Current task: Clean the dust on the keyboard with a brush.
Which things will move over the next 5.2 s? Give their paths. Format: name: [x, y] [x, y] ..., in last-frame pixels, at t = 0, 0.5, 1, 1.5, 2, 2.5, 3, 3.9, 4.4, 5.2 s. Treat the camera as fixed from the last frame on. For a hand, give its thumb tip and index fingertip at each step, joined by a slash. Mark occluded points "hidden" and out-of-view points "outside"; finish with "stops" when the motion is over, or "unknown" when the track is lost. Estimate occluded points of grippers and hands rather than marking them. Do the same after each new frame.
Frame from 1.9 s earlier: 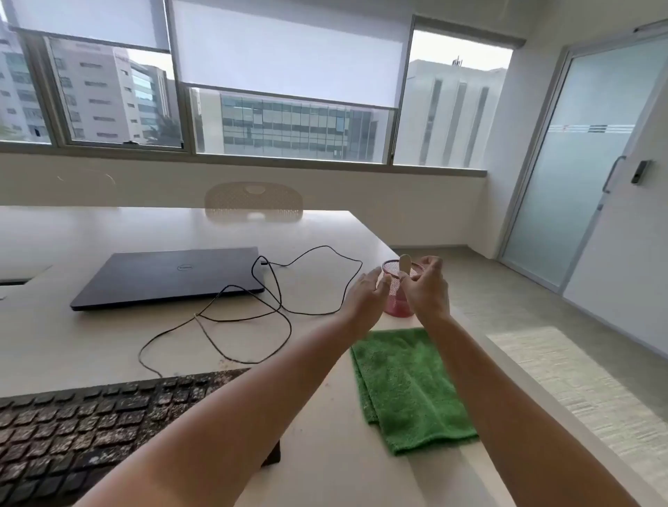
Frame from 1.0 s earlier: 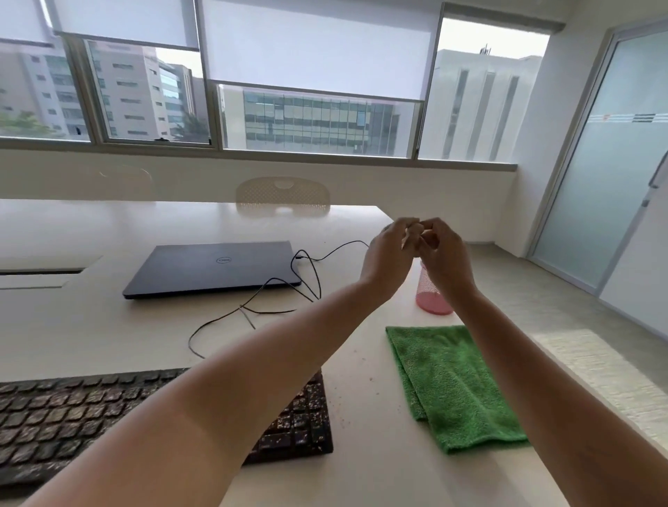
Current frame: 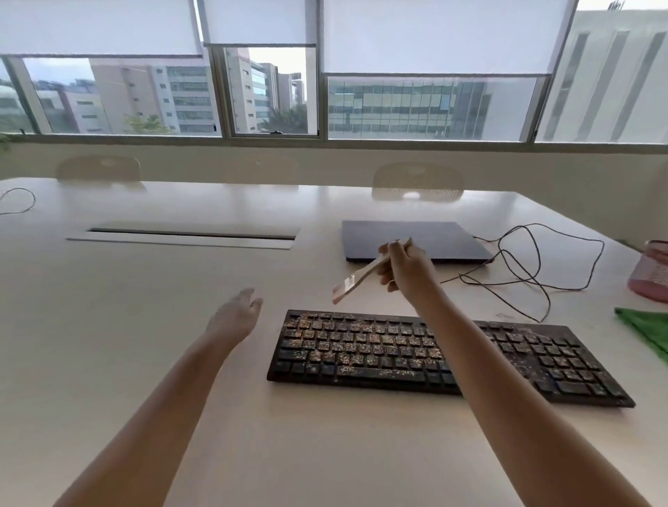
wooden-handled paintbrush: [362, 274] [316, 283] [314, 279] [312, 283] [303, 279] [316, 278] [299, 282] [305, 275] [330, 279] [328, 281]
right hand: [384, 245]/[373, 254] [324, 252]/[321, 265] [321, 250]/[319, 260] [314, 255]/[316, 264] [306, 255]/[310, 262] [316, 248]/[319, 256] [304, 256]/[307, 263] [307, 256]/[310, 261] [328, 250]/[332, 258] [323, 248]/[328, 258]

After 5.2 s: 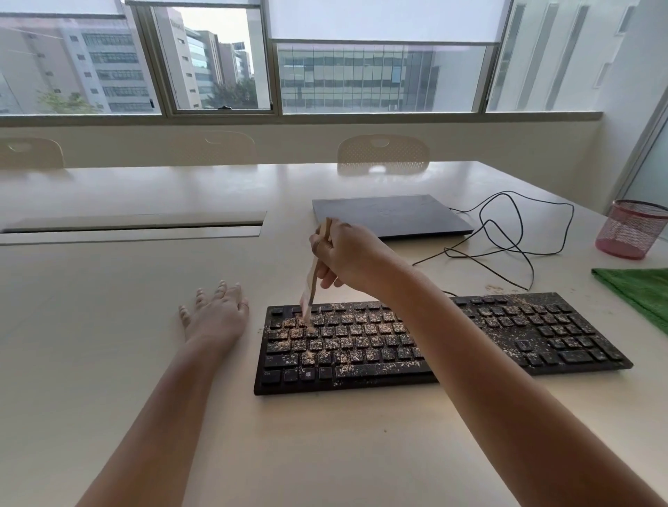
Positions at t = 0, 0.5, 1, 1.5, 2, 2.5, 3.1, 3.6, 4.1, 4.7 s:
wooden-handled paintbrush: [315, 272] [313, 272] [298, 268] [304, 268] [307, 270] [313, 271] [318, 268] [325, 272] [367, 255] [352, 286]
right hand: [307, 234]/[312, 244] [305, 235]/[312, 247] [290, 243]/[297, 250] [293, 244]/[300, 251] [296, 237]/[303, 247] [309, 241]/[312, 249] [310, 237]/[315, 247] [319, 236]/[321, 242] [362, 222]/[365, 238] [369, 267]/[363, 271]

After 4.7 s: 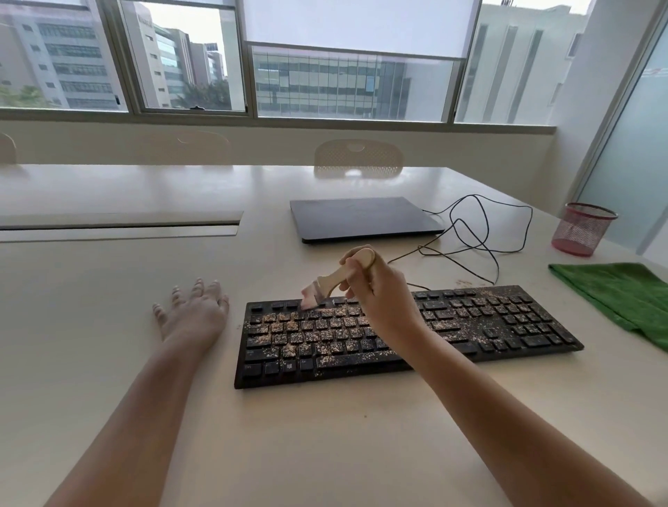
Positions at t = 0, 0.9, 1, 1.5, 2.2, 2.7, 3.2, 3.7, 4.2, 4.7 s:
wooden-handled paintbrush: [333, 279] [340, 261] [337, 275] [320, 259] [312, 266] [315, 284] [298, 290] [287, 293] [311, 285] [336, 278]
right hand: [349, 260]/[343, 265] [348, 253]/[343, 258] [347, 256]/[343, 263] [327, 250]/[323, 251] [321, 257]/[314, 257] [315, 273]/[315, 278] [294, 288]/[297, 288] [284, 285]/[288, 291] [307, 273]/[311, 280] [339, 263]/[345, 274]

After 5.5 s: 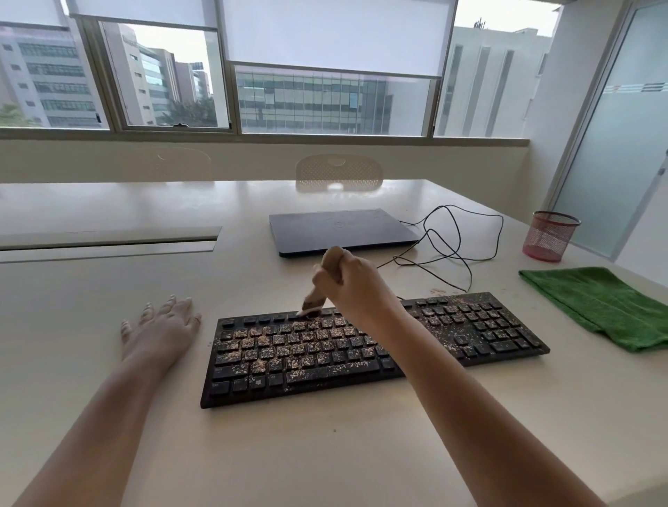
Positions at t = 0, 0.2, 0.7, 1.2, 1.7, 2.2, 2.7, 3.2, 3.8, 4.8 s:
wooden-handled paintbrush: [319, 287] [320, 277] [321, 280] [315, 280] [331, 280] [346, 269] [343, 274] [369, 270] [402, 255] [372, 272]
right hand: [314, 266]/[322, 278] [318, 257]/[326, 273] [321, 260]/[324, 276] [315, 262]/[317, 273] [330, 257]/[331, 264] [342, 247]/[342, 258] [347, 247]/[349, 264] [369, 243]/[373, 255] [401, 231]/[399, 245] [364, 240]/[367, 250]

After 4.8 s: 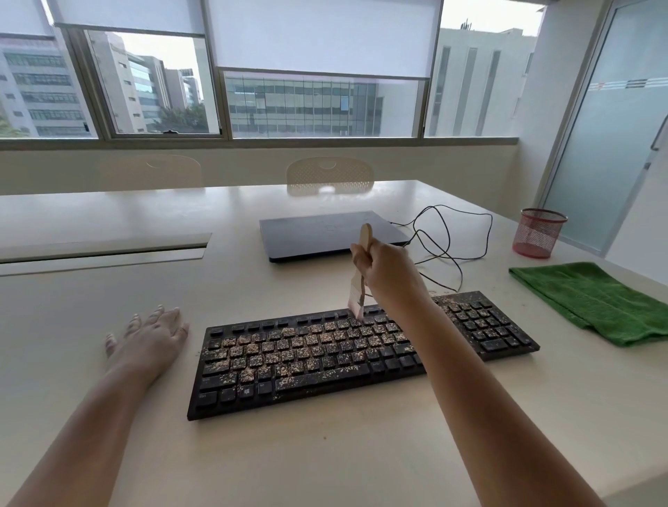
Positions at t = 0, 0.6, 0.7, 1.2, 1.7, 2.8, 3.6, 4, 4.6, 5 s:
wooden-handled paintbrush: [360, 275] [351, 276] [339, 277] [345, 276] [331, 283] [367, 274] [382, 261] [384, 266] [369, 268] [361, 274]
right hand: [351, 243]/[355, 253] [338, 251]/[343, 259] [332, 255]/[338, 263] [334, 253]/[337, 263] [322, 260]/[328, 276] [366, 249]/[367, 261] [377, 240]/[381, 253] [378, 240]/[385, 253] [363, 245]/[369, 260] [357, 250]/[360, 268]

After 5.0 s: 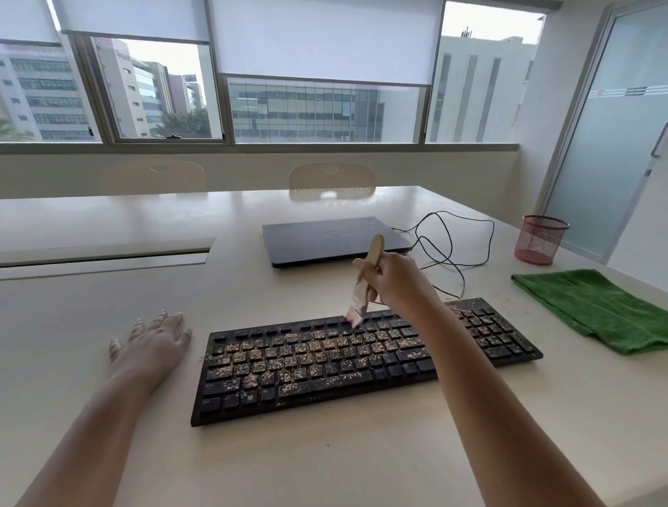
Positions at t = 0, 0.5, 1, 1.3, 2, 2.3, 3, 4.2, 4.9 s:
wooden-handled paintbrush: [364, 280] [372, 271] [421, 273] [421, 273] [401, 282] [402, 275] [386, 288] [385, 283] [376, 291]
right hand: [360, 256]/[363, 274] [362, 254]/[366, 264] [413, 247]/[418, 260] [415, 248]/[420, 262] [376, 258]/[389, 278] [384, 247]/[391, 264] [364, 254]/[379, 280] [368, 253]/[377, 275] [356, 267]/[367, 287]

